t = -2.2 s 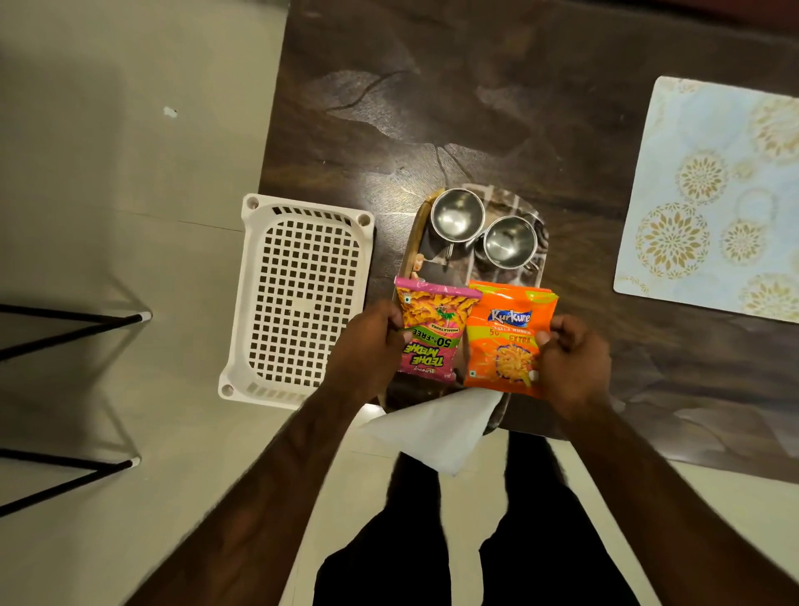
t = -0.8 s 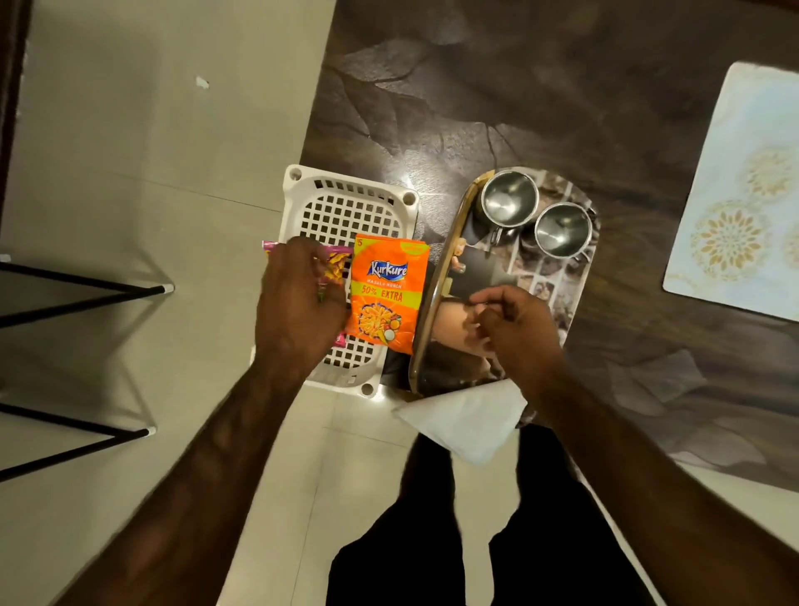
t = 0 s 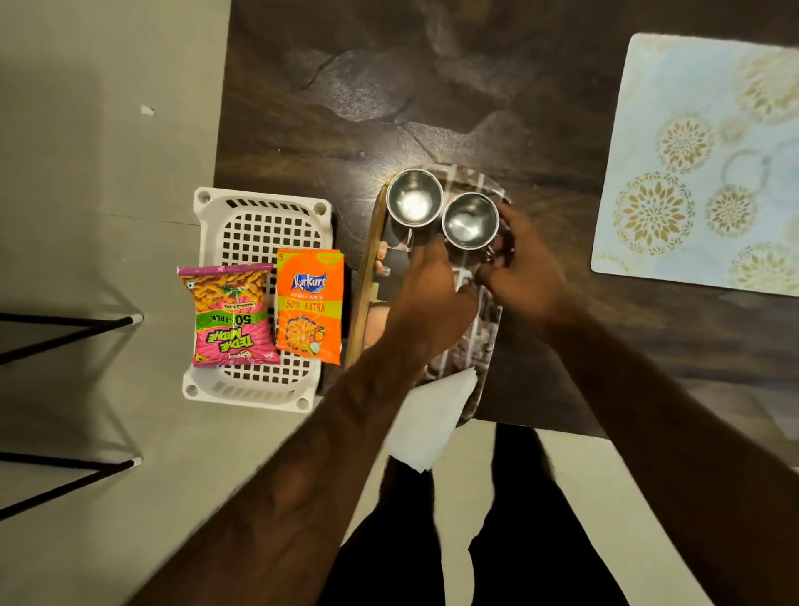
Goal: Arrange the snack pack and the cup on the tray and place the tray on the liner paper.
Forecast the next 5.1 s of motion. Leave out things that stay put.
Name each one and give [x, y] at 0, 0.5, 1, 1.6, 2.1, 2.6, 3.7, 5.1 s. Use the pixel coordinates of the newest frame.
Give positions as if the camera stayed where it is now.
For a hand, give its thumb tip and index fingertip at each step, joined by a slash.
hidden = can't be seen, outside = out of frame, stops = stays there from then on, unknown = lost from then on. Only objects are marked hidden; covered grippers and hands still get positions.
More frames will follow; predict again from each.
pink Tedhe Medhe snack pack: [230, 315] [230, 315] [230, 315] [232, 316] [247, 310] [248, 308] [401, 317] [379, 295]
orange Kurkure snack pack: [308, 304] [308, 304] [308, 304] [308, 304] [309, 304] [453, 312] [476, 305] [476, 305]
left hand: [468, 287]/[456, 235] [474, 272]/[456, 209] [407, 366]/[414, 353] [214, 323]/[190, 313] [254, 309]/[217, 301] [257, 304]/[214, 293] [409, 330]/[380, 285] [355, 348]/[324, 321]
right hand: [471, 271]/[487, 204] [481, 255]/[501, 224] [502, 329]/[492, 312] [366, 325]/[363, 313] [328, 307]/[327, 307] [472, 327]/[464, 313] [386, 307]/[391, 292] [480, 407]/[486, 398]

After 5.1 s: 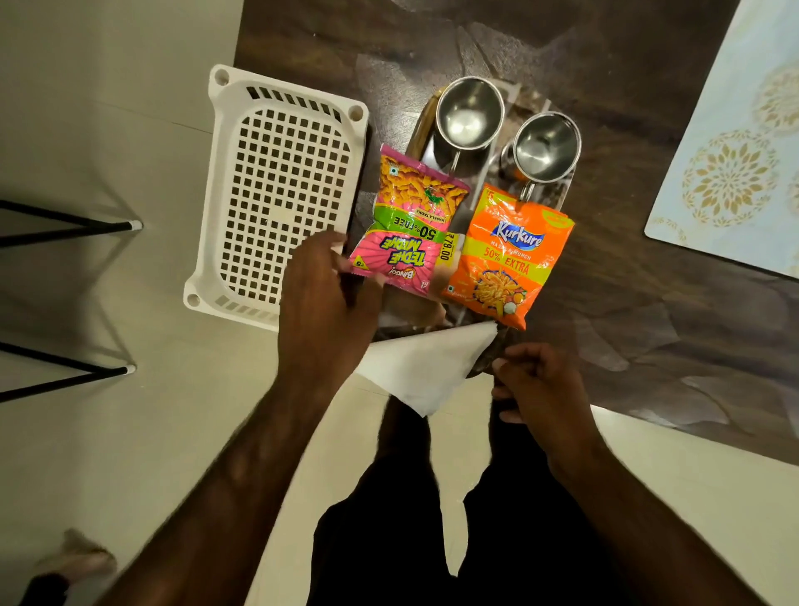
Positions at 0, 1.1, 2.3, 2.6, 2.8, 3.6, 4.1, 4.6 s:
pink Tedhe Medhe snack pack: [409, 225] [406, 223] [406, 223] [406, 223] [406, 223] [406, 223] [406, 223] [444, 222]
orange Kurkure snack pack: [509, 257] [509, 257] [509, 257] [509, 257] [509, 257] [509, 257] [509, 257] [526, 294]
steel cup: [546, 147] [546, 147] [546, 147] [546, 147] [546, 147] [546, 147] [546, 147] [618, 198]
folded white napkin: [424, 365] [407, 368] [423, 339] [420, 341] [420, 341] [420, 341] [420, 341] [418, 353]
printed serving tray: [462, 231] [462, 231] [462, 231] [462, 231] [462, 231] [462, 231] [458, 243] [489, 264]
left hand: [378, 276]/[347, 242] [393, 376]/[375, 347] [395, 338]/[354, 347] [335, 344]/[319, 359] [278, 312]/[283, 324] [265, 338]/[287, 333] [350, 340]/[396, 342] [351, 345]/[384, 350]
right hand: [497, 361]/[505, 353] [481, 360]/[491, 347] [540, 339]/[563, 320] [551, 230]/[560, 202] [595, 73]/[597, 34] [505, 3]/[508, 18] [495, 42]/[494, 93] [604, 70]/[581, 118]

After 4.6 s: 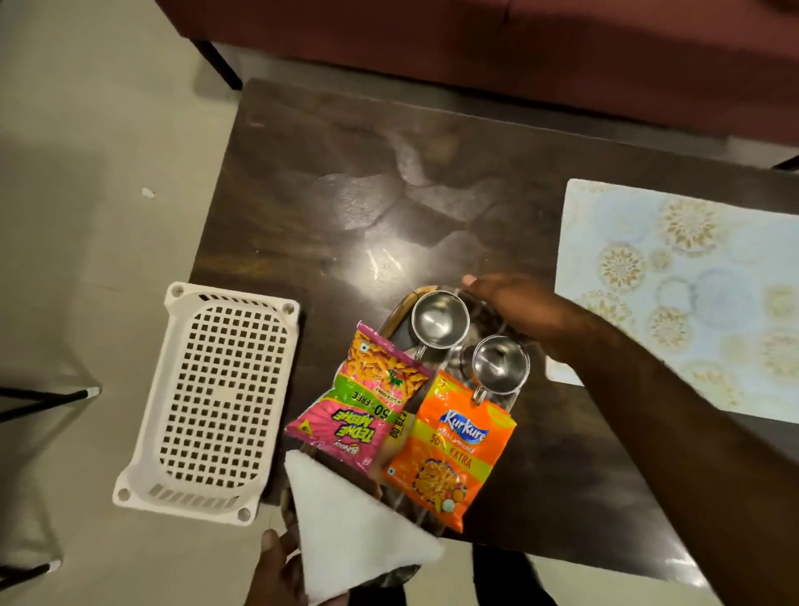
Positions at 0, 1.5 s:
pink Tedhe Medhe snack pack: [362, 397] [761, 241]
orange Kurkure snack pack: [451, 450] [722, 337]
steel cup: [499, 365] outside
folded white napkin: [350, 531] [655, 281]
printed serving tray: [406, 431] [765, 294]
left hand: [285, 528]/[318, 531] [636, 224]/[626, 246]
right hand: [465, 274]/[461, 303] outside

